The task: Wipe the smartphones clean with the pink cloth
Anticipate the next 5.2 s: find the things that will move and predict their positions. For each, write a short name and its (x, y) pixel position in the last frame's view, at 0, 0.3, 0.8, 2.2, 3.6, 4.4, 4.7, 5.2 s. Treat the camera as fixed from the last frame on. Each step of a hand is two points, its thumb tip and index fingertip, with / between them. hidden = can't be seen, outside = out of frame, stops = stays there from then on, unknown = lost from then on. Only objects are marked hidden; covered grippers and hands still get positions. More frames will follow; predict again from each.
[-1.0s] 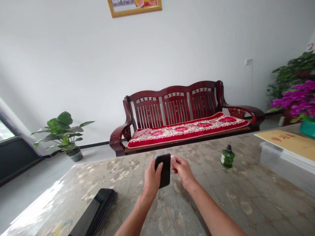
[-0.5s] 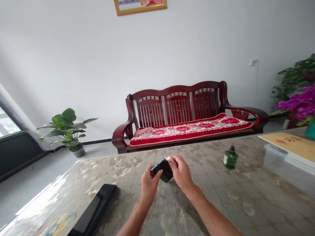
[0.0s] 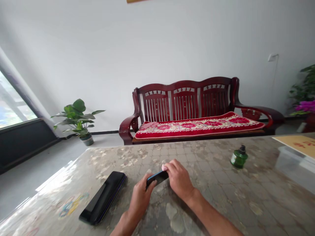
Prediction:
blue gradient-backed smartphone: (157, 178) (160, 178) (161, 176) (173, 187) (171, 189) (176, 194) (178, 197) (171, 186)
small pink cloth: (164, 167) (169, 165) (176, 159) (171, 160) (168, 175) (173, 190) (174, 186) (174, 185)
left hand: (155, 181)/(155, 179) (156, 184)/(157, 182) (154, 184)/(156, 184) (175, 208)/(177, 197) (175, 207)/(172, 210) (165, 184)/(176, 174) (173, 188)/(181, 177) (167, 195)/(164, 180)
right hand: (168, 167)/(165, 169) (171, 167)/(167, 169) (175, 159)/(174, 162) (170, 160)/(170, 162) (172, 174)/(169, 179) (175, 186)/(172, 191) (177, 183)/(173, 188) (177, 183)/(174, 189)

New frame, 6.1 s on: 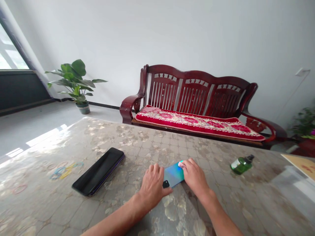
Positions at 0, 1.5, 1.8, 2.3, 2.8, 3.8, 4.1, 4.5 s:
blue gradient-backed smartphone: (174, 174) (176, 178) (178, 181) (177, 181) (179, 182) (181, 182) stops
small pink cloth: (181, 165) (184, 167) (182, 173) (180, 172) (183, 170) (185, 164) (184, 181) (182, 183)
left hand: (170, 190)/(164, 176) (172, 205)/(164, 182) (176, 205)/(168, 186) (174, 202)/(168, 187) (179, 206)/(169, 189) stops
right hand: (183, 164)/(181, 168) (186, 167)/(185, 170) (186, 174)/(182, 176) (184, 173)/(180, 175) (186, 171)/(183, 174) (187, 165)/(184, 170) (186, 179)/(185, 184) (187, 183)/(184, 187)

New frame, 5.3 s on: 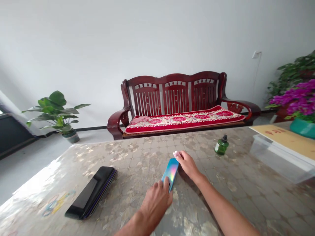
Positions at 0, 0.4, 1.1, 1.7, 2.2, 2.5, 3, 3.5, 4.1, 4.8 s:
blue gradient-backed smartphone: (170, 174) (164, 168) (162, 170) (163, 170) (164, 168) (168, 162) (167, 161) (164, 161) (163, 164) (156, 174)
small pink cloth: (176, 155) (175, 149) (167, 158) (169, 157) (174, 152) (176, 152) (175, 153) (175, 153) (172, 153) (169, 168)
left hand: (168, 192)/(168, 182) (152, 181)/(158, 177) (151, 179)/(156, 175) (152, 179)/(156, 178) (151, 177)/(156, 176) (163, 167)/(162, 167) (164, 160)/(163, 162) (159, 156)/(161, 156) (158, 160)/(157, 157) (151, 171)/(150, 173)
right hand: (176, 153)/(176, 158) (176, 151)/(174, 153) (168, 159)/(165, 163) (169, 158)/(167, 162) (175, 153)/(174, 153) (175, 150)/(174, 154) (174, 153)/(172, 157) (174, 151)/(172, 156) (170, 153)/(168, 155) (170, 169)/(167, 170)

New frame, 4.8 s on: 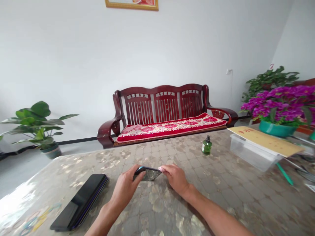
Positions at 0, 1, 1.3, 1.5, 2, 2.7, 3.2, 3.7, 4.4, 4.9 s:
blue gradient-backed smartphone: (148, 174) (143, 183) (149, 177) (150, 176) (154, 173) (155, 170) (160, 171) (196, 170) (227, 170) (229, 168)
small pink cloth: (161, 169) (151, 167) (163, 160) (165, 164) (168, 157) (170, 161) (171, 164) (172, 167) stops
left hand: (144, 171)/(143, 174) (136, 186)/(140, 183) (140, 179)/(143, 177) (139, 180)/(143, 177) (146, 179)/(149, 178) (154, 174)/(155, 172) (163, 174)/(160, 170) (157, 186)/(159, 176) (148, 190)/(154, 186) (149, 190)/(154, 187)
right hand: (162, 169)/(159, 172) (153, 168)/(150, 168) (163, 160)/(160, 162) (163, 163)/(164, 171) (168, 156)/(164, 157) (170, 161)/(169, 164) (157, 163)/(162, 152) unknown

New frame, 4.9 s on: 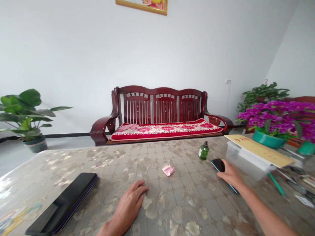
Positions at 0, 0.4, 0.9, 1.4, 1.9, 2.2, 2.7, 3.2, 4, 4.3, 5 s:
small pink cloth: (168, 170) (168, 170) (168, 170) (168, 170) (168, 170) (167, 171) (167, 171) (170, 168) (172, 165) stops
black smartphone: (64, 202) (64, 202) (64, 202) (64, 202) (64, 202) (64, 202) (64, 202) (64, 202) (72, 199) (93, 195) (136, 187)
left hand: (143, 193)/(148, 191) (143, 194)/(149, 191) (142, 195)/(150, 191) (143, 196)/(151, 191) (144, 195)/(151, 190) (144, 195)/(152, 190) (144, 196)/(151, 190) (113, 176)/(113, 164) (83, 197)/(77, 181) unknown
right hand: (220, 172)/(221, 160) (218, 171)/(220, 161) (218, 170)/(219, 163) (215, 166)/(215, 162) (177, 174)/(169, 159) (170, 169)/(164, 166) (169, 171)/(168, 172) (168, 170)/(166, 166) (170, 168)/(168, 164) stops

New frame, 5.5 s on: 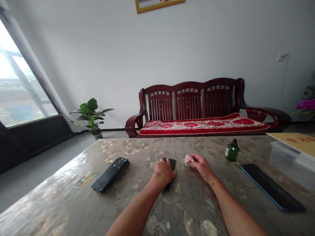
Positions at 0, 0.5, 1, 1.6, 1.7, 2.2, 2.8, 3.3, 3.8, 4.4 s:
small pink cloth: (189, 159) (189, 160) (176, 165) (172, 166) (172, 165) (170, 166) (168, 174) (169, 159) (166, 159) (163, 160)
left hand: (174, 171)/(167, 162) (178, 170)/(169, 161) (175, 163)/(177, 164) (174, 161)/(174, 164) (174, 162)/(173, 165) (171, 160)/(172, 168) (162, 192)/(167, 184) (164, 188)/(168, 188) (166, 192)/(168, 189) (166, 190)/(168, 189)
right hand: (188, 162)/(187, 159) (187, 162)/(187, 157) (176, 167)/(175, 160) (175, 161)/(174, 162) (176, 160)/(175, 161) (170, 167)/(168, 163) (172, 173)/(167, 175) (172, 161)/(169, 164) (170, 160)/(167, 164) (166, 160)/(164, 165)

